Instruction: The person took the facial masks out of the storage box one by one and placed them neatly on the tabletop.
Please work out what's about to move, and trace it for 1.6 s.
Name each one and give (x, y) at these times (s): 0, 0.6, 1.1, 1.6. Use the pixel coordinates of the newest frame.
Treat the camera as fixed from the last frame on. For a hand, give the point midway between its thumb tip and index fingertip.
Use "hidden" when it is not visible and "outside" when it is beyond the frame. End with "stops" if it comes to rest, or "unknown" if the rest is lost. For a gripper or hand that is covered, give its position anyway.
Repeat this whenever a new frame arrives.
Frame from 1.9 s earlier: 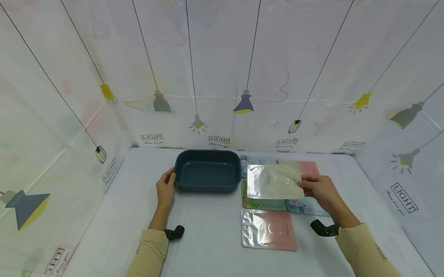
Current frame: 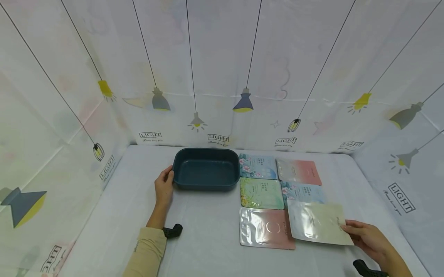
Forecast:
right hand: (342, 221) (343, 229) (343, 220) (329, 197)

